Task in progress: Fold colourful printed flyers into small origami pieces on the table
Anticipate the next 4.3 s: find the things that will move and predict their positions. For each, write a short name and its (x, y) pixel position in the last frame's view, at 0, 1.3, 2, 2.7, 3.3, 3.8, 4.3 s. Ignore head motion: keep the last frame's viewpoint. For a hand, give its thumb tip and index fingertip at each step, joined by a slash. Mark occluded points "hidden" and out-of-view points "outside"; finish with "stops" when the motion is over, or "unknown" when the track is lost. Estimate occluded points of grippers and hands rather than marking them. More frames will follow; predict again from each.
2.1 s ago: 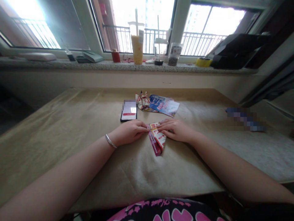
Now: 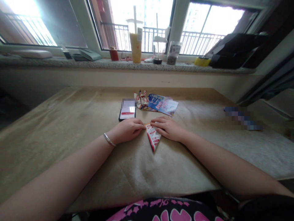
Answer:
left hand: (141, 130)/(146, 130) (151, 133)/(147, 132) (151, 133)/(149, 132) (152, 134)/(154, 131) (151, 134)/(156, 133) stops
right hand: (156, 129)/(149, 125) (156, 132)/(153, 128) (157, 132)/(156, 130) (163, 133)/(162, 136) (168, 134)/(163, 138) (168, 133)/(164, 136) (169, 129)/(165, 132)

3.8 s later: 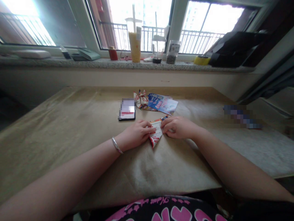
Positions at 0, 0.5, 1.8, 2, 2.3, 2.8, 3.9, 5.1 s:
red and white printed flyer: (156, 131) (157, 131) (157, 131) (157, 131) (157, 131) (157, 131) (154, 125) (154, 122)
left hand: (152, 134)/(156, 133) (151, 134)/(156, 133) (151, 134)/(156, 132) (151, 134)/(156, 133) (151, 134)/(156, 133) (151, 134)/(156, 133) (149, 128)/(153, 129) (149, 131)/(154, 131)
right hand: (168, 132)/(164, 136) (168, 128)/(165, 131) (171, 119)/(167, 120) (171, 119)/(167, 119) (172, 117)/(169, 119) (171, 118)/(170, 119) (161, 129)/(157, 128) (158, 128)/(157, 127)

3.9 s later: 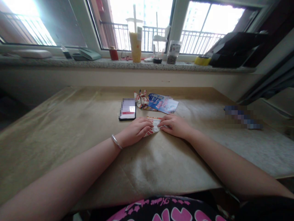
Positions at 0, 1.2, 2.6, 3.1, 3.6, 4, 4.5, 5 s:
left hand: (150, 127)/(154, 129) (150, 131)/(155, 131) (135, 129)/(141, 134) (133, 129)/(138, 135) (129, 129)/(136, 135) (127, 129)/(132, 136) (144, 130)/(149, 129) (139, 129)/(147, 129)
right hand: (162, 129)/(158, 128) (159, 128)/(158, 127) (160, 128)/(157, 128) (160, 128)/(157, 128) (160, 128)/(157, 128) (160, 128)/(158, 127) (158, 127)/(152, 129) (163, 127)/(158, 129)

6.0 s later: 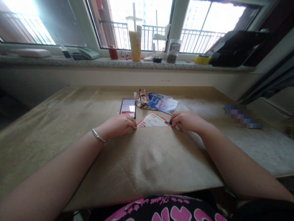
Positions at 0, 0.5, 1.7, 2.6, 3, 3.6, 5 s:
red and white printed flyer: (153, 121) (154, 121) (153, 123) (157, 131) (156, 130) (155, 127) (155, 125)
left hand: (129, 125)/(136, 131) (128, 125)/(135, 131) (142, 130)/(146, 128) (143, 132)/(149, 130) (144, 135)/(149, 130) (142, 134)/(146, 136) (145, 134)/(150, 129)
right hand: (178, 123)/(172, 128) (183, 123)/(175, 128) (166, 124)/(160, 123) (160, 129)/(154, 120) (159, 140)/(153, 119) (161, 130)/(157, 122) (164, 129)/(164, 127)

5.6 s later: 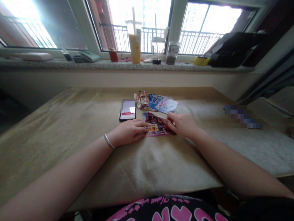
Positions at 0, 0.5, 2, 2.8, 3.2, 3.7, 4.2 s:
left hand: (145, 135)/(150, 132) (143, 133)/(148, 133) (143, 133)/(146, 129) (144, 132)/(147, 131) (144, 131)/(144, 131) (146, 137)/(149, 135) (145, 136)/(151, 132)
right hand: (167, 121)/(169, 122) (170, 119)/(172, 122) (165, 130)/(157, 129) (164, 141)/(155, 131) (165, 135)/(157, 132) (168, 131)/(163, 135) (169, 132)/(167, 134)

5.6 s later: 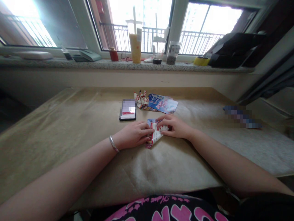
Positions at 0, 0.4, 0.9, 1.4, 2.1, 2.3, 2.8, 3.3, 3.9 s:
left hand: (151, 139)/(155, 132) (149, 138)/(154, 132) (146, 136)/(153, 133) (146, 135)/(152, 132) (145, 132)/(149, 130) (145, 131)/(148, 131) (144, 130)/(149, 130) (144, 131)/(148, 131) (146, 133)/(151, 128)
right hand: (161, 132)/(158, 127) (162, 134)/(157, 128) (163, 129)/(155, 127) (160, 130)/(153, 127) (160, 133)/(153, 130) stops

